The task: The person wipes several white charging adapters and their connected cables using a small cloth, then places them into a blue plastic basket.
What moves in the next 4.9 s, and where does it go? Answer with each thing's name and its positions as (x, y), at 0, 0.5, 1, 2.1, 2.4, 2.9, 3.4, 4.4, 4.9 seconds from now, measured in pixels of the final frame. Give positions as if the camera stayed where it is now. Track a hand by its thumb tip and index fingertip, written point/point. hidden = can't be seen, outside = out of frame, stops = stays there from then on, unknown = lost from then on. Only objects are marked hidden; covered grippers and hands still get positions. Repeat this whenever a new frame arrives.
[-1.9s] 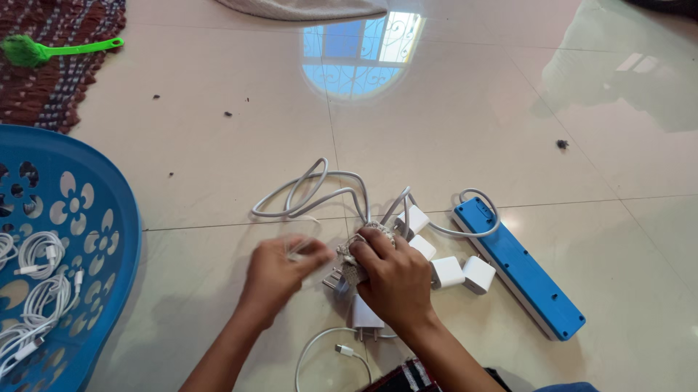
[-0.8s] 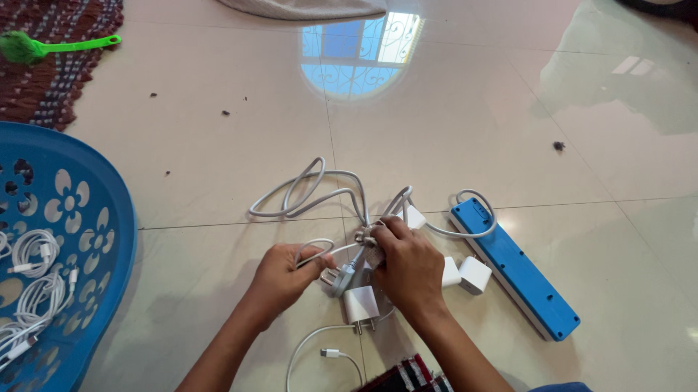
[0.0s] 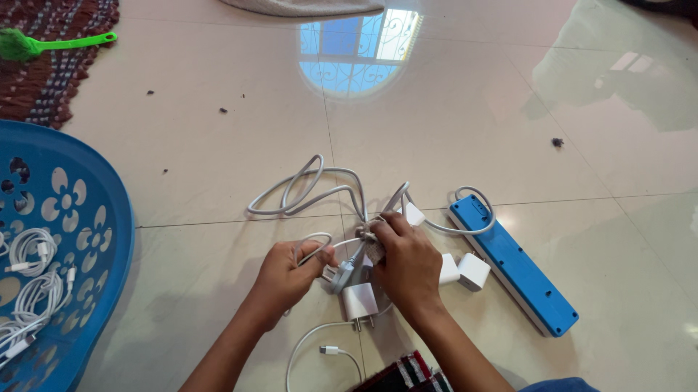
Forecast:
thin white charging cable: (340, 243) (330, 253) (332, 225) (318, 238) (309, 232) (313, 248) (309, 233) (314, 241) (301, 232)
small grey cloth: (371, 244) (355, 251) (378, 241) (359, 255) (365, 249) (353, 251) (362, 246) (349, 257) (360, 252)
left hand: (330, 251)/(332, 271) (333, 260)/(336, 268) (301, 222)/(312, 243) (288, 220)/(295, 237) (264, 207)/(276, 228) (295, 221)/(301, 236) (267, 212)/(279, 225) (319, 233)/(322, 248) (260, 216)/(274, 226)
right hand: (381, 251)/(371, 228) (346, 257)/(348, 244) (380, 246)/(377, 225) (348, 260)/(357, 244) (362, 255)/(364, 236) (352, 256)/(354, 233) (374, 256)/(362, 234) (361, 264)/(349, 246) (367, 259)/(359, 240)

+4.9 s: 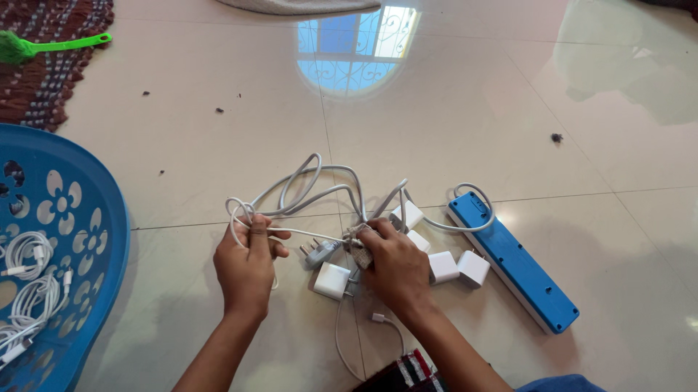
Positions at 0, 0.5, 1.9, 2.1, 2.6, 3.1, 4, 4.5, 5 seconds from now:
thin white charging cable: (300, 232) (292, 237) (293, 247) (283, 261) (328, 263) (308, 244) (310, 255) (310, 256) (319, 255)
small grey cloth: (360, 250) (360, 248) (361, 249) (360, 248) (350, 260) (357, 248) (339, 266) (344, 259) (349, 260)
left hand: (259, 216)/(273, 226) (242, 211)/(256, 222) (248, 216)/(263, 229) (253, 215)/(261, 230) (341, 275)/(334, 288) (316, 244)/(315, 261) (322, 260)/(320, 279) (326, 257)/(320, 277) (332, 256)/(328, 272)
right hand: (367, 257)/(359, 239) (368, 258)/(360, 238) (373, 259)/(361, 237) (373, 260)/(359, 238) (355, 269)/(347, 244) (361, 255)/(356, 226) (339, 273)/(328, 243) (352, 276)/(350, 248) (352, 265)/(349, 239)

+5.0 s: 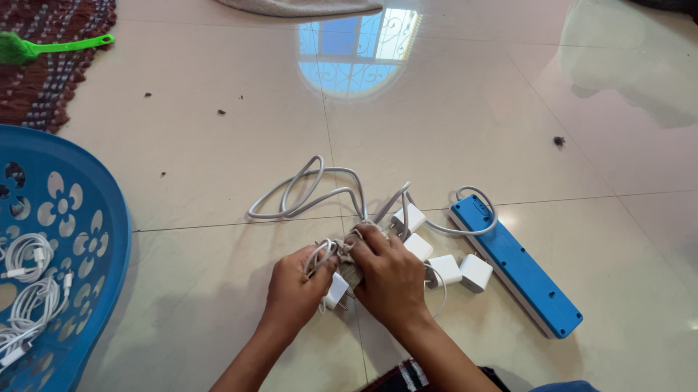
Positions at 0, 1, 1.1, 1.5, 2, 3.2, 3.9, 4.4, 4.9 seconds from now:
thin white charging cable: (321, 257) (291, 233) (266, 226) (301, 245) (294, 249) (270, 247) (261, 244) (283, 250) (318, 264)
small grey cloth: (350, 261) (371, 245) (373, 243) (349, 259) (336, 268) (353, 257) (359, 246) stops
left hand: (333, 258)/(329, 274) (300, 230)/(301, 245) (283, 219)/(285, 231) (330, 250)/(317, 254) (309, 242)/(311, 256) (283, 238)/(302, 248) (272, 232)/(288, 241) (309, 248)/(298, 258) (333, 268)/(332, 282)
right hand: (353, 266)/(350, 241) (379, 262)/(374, 234) (384, 261)/(377, 234) (352, 264)/(352, 243) (352, 278)/(334, 252) (348, 258)/(345, 235) (370, 260)/(358, 242) (366, 265)/(357, 243) (364, 263)/(355, 244)

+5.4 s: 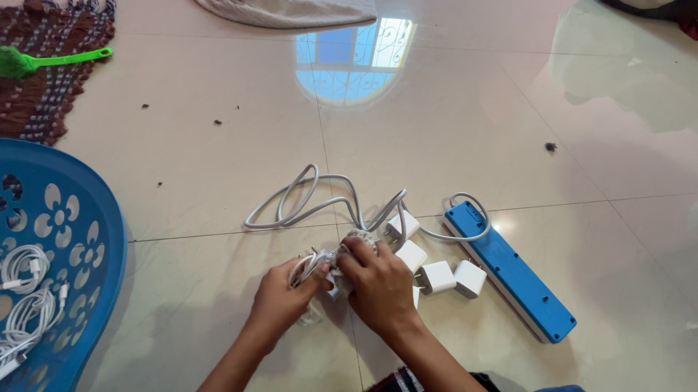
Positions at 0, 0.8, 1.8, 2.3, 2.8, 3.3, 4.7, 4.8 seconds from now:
thin white charging cable: (308, 269) (288, 271) (278, 273) (290, 277) (289, 277) (269, 264) (311, 230) (311, 230)
small grey cloth: (349, 261) (350, 257) (337, 269) (346, 261) (359, 269) stops
left hand: (324, 266)/(324, 278) (300, 255)/(311, 262) (284, 253)/(297, 256) (298, 254)/(311, 259) (296, 252)/(309, 259) (271, 236)/(286, 243) (272, 229)/(252, 214) (273, 229)/(261, 219)
right hand: (356, 276)/(342, 259) (339, 263)/(345, 251) (346, 275)/(336, 260) (333, 274)/(333, 243) (334, 258)/(339, 229) (331, 269)/(336, 243) (349, 247)/(346, 250) (346, 249)/(346, 246)

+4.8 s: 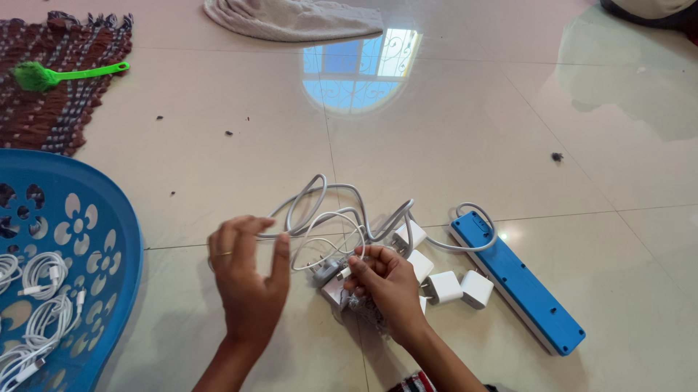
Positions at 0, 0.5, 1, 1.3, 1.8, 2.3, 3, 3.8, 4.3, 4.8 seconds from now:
thin white charging cable: (322, 240) (312, 244) (307, 246) (307, 247) (307, 255) (305, 255) (299, 263) (309, 283) (306, 276) (320, 266)
left hand: (286, 238)/(274, 228) (336, 283)/(338, 270) (336, 275)/(334, 286) (335, 271)/(332, 288) (351, 288)/(349, 306) (335, 286)/(333, 301) (341, 261)/(353, 295) (284, 229)/(320, 227) (265, 219)/(278, 211) (336, 257)/(337, 300)
right hand: (356, 258)/(355, 256) (349, 265)/(343, 274) (353, 263)/(344, 263) (356, 262)/(352, 248) (355, 274)/(336, 256) (343, 280)/(335, 269) (351, 269)/(342, 259) (328, 296)/(332, 307) (331, 302)/(351, 310) (349, 271)/(344, 269)

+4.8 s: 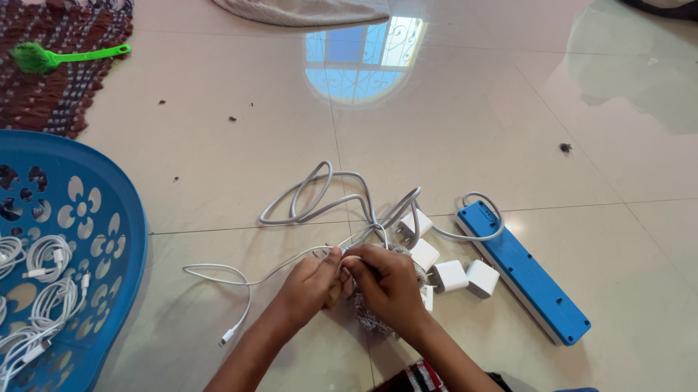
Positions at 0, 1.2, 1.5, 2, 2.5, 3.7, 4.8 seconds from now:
thin white charging cable: (322, 256) (324, 259) (332, 256) (295, 264) (317, 266) (334, 293) (319, 279)
left hand: (337, 247)/(338, 290) (329, 246)/(328, 275) (316, 229)/(323, 250) (263, 222)/(282, 228) (323, 246)/(333, 260) (339, 258)/(332, 290) (317, 238)/(339, 256)
right hand: (351, 261)/(347, 259) (339, 273)/(343, 274) (354, 255)/(333, 248) (321, 298)/(333, 294) (331, 282)/(336, 275) (352, 254)/(335, 281) (344, 269)/(327, 258)

